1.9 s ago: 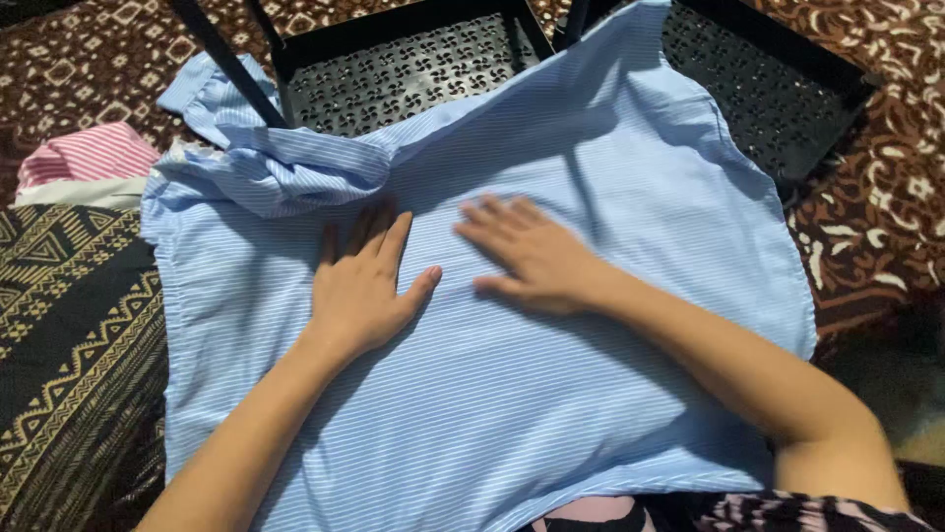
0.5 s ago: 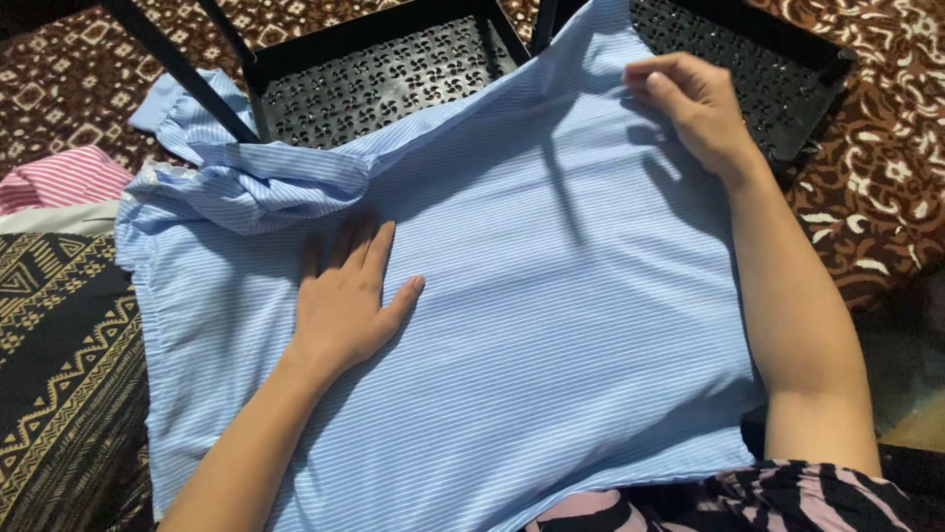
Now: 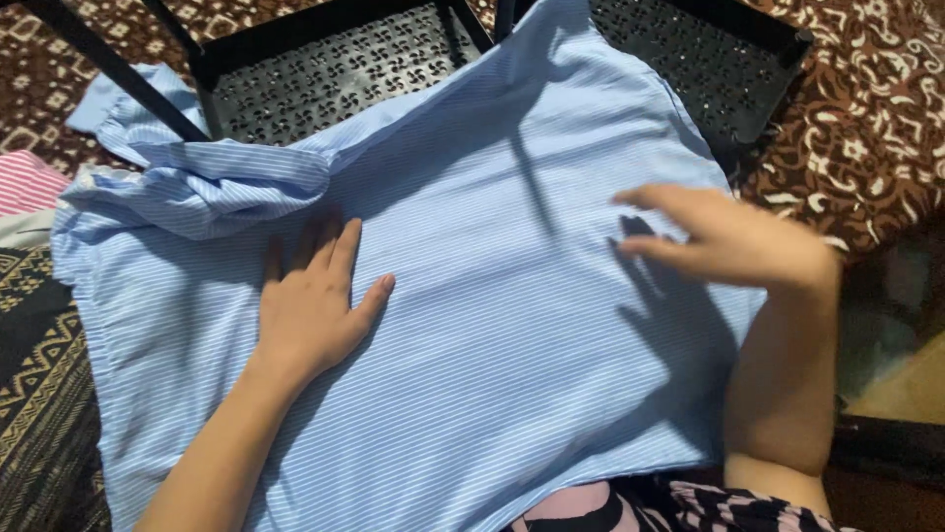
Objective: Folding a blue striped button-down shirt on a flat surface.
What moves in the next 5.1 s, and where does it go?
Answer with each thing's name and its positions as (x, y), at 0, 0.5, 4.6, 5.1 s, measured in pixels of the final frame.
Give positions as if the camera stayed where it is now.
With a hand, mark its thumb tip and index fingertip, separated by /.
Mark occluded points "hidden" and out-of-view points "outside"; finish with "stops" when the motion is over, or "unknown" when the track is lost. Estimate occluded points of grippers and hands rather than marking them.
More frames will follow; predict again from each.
blue striped button-down shirt: (421, 303) (417, 298) (436, 319) (437, 305)
left hand: (387, 283)/(350, 221) (396, 279)/(356, 218) (505, 497)/(488, 503) (450, 503)/(436, 521)
right hand: (625, 252)/(612, 209) (670, 237)/(668, 169) (832, 347)/(824, 341) unknown

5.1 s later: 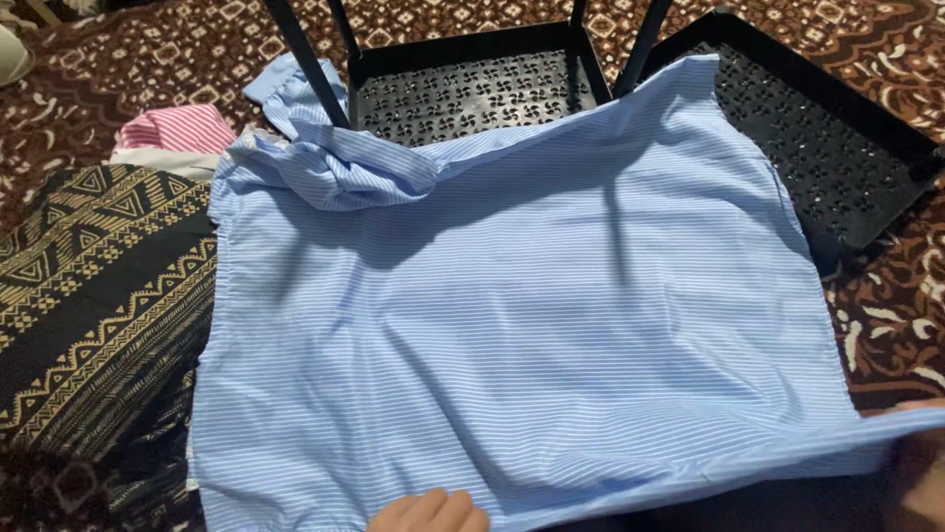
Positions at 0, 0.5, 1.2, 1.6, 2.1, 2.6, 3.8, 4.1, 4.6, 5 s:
blue striped button-down shirt: (509, 318) (500, 307) (490, 300) (482, 292) (490, 289) (499, 305) stops
left hand: (479, 506)/(461, 519) (218, 508)/(220, 483) (326, 382)/(333, 356) (336, 370)/(326, 355) (263, 381)/(251, 353) (228, 470)/(204, 415) outside/(231, 465) (262, 489)/(296, 460) (242, 521)/(257, 504) (217, 417)/(236, 393)

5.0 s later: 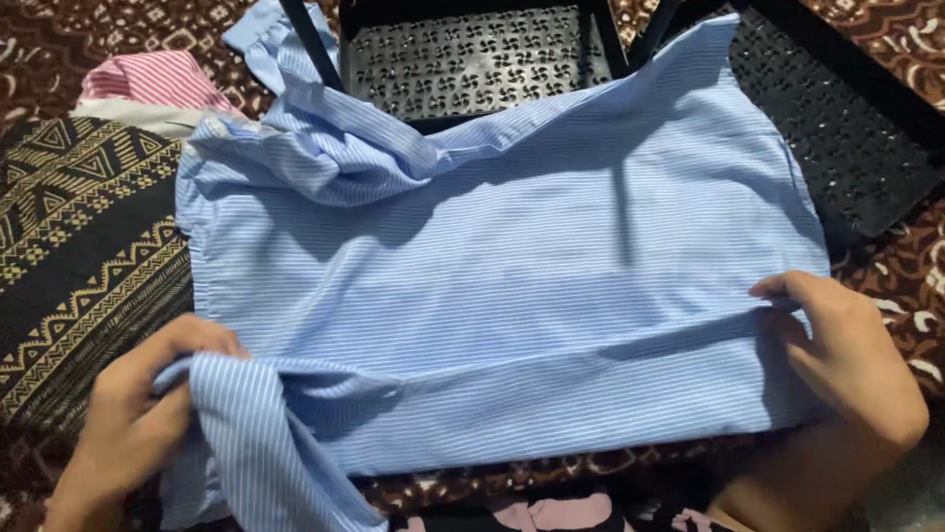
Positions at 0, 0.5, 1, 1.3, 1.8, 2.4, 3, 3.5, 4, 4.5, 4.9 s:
left hand: (209, 385)/(229, 362) (251, 277)/(263, 280) (284, 279)/(282, 260) (290, 280)/(288, 262) (317, 345)/(302, 263) (310, 357)/(305, 261) (317, 347)/(307, 263) (306, 343)/(309, 272) (293, 344)/(275, 319) (305, 388)/(279, 345) (295, 395)/(289, 344)
right hand: (782, 323)/(762, 286) (782, 297)/(766, 260) outside/(398, 531) outside/(358, 522) (586, 179)/(569, 147) (562, 263)/(567, 251) (560, 278)/(557, 242) (690, 134)/(681, 139) (729, 140)/(720, 137) (695, 161)/(709, 165) (826, 102)/(835, 76)

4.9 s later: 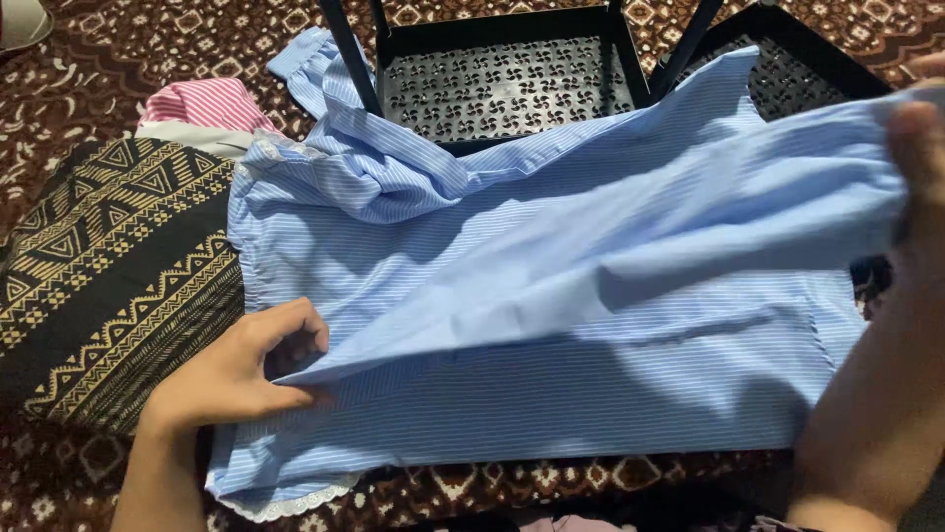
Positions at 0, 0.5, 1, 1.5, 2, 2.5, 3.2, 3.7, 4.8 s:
blue striped button-down shirt: (532, 296) (533, 302) (531, 307) (543, 285) (524, 291) (533, 291) (535, 294) (548, 316) (525, 307)
left hand: (322, 401)/(318, 351) (300, 433)/(301, 373) (254, 467)/(266, 407) (247, 406)/(262, 380) (259, 485)/(265, 406) (230, 506)/(261, 440) (200, 515)/(212, 492) (253, 440)/(224, 413) (477, 348)/(451, 329)
right hand: (865, 117)/(875, 89) (802, 300)/(810, 252) (864, 299)/(860, 296) (835, 300)/(858, 280) (797, 327)/(872, 296) (776, 362)/(917, 325) (824, 377)/(900, 309) (836, 370)/(901, 317) (792, 349)/(812, 304)

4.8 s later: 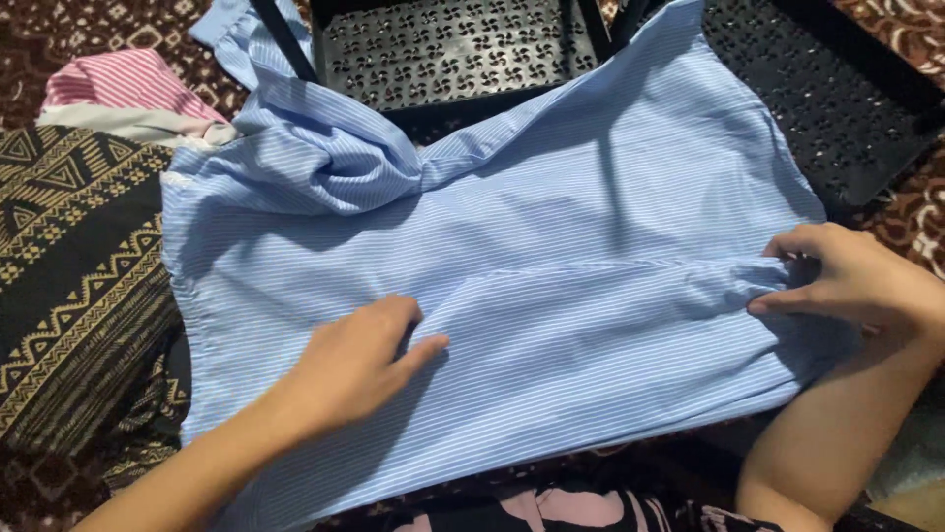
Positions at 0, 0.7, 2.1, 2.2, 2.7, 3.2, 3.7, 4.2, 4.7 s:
blue striped button-down shirt: (495, 296) (500, 286) (520, 314) (523, 314) (520, 315) (513, 314) (494, 295) (494, 312) (499, 328)
left hand: (442, 345)/(415, 326) (428, 341)/(397, 312) (415, 456)/(375, 356) (439, 458)/(398, 359) (404, 420)/(329, 328) (284, 292)/(204, 216) (279, 162)/(258, 157) (271, 230)/(254, 205) (245, 287)/(254, 235)
right hand: (760, 317)/(778, 271) (774, 293)/(785, 223) (563, 414)/(597, 286) (539, 485)/(518, 356) (490, 509)/(434, 388) (627, 102)/(602, 81) (688, 62)/(684, 43) (688, 84)/(659, 26) (796, 108)/(803, 86)

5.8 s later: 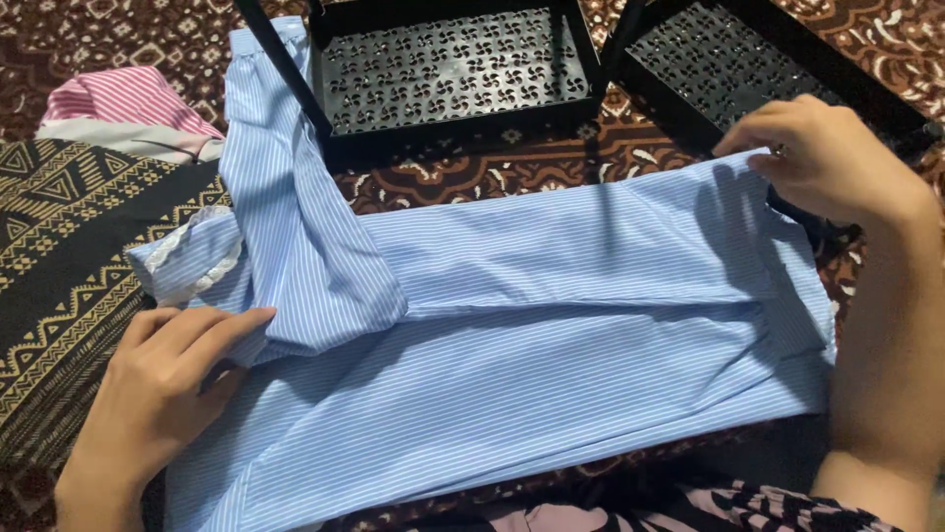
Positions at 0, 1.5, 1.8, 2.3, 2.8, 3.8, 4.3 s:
black plastic rack with legs: (450, 71) (450, 71) (450, 71) (450, 71) (450, 71) (435, 84) (452, 101)
black perforated plastic tray: (753, 81) (753, 81) (753, 81) (742, 61) (705, 56) stops
left hand: (238, 378)/(266, 311) (254, 384)/(267, 311) (264, 381)/(271, 311) (258, 379)/(273, 309) (258, 381)/(271, 311) (256, 382)/(261, 314) (271, 389)/(251, 313)
right hand: (750, 168)/(724, 149) (749, 156)/(769, 118) (794, 228)/(792, 198) (770, 172)/(761, 135) (729, 170)/(719, 132) (579, 81)/(587, 70) (603, 128)/(613, 80)

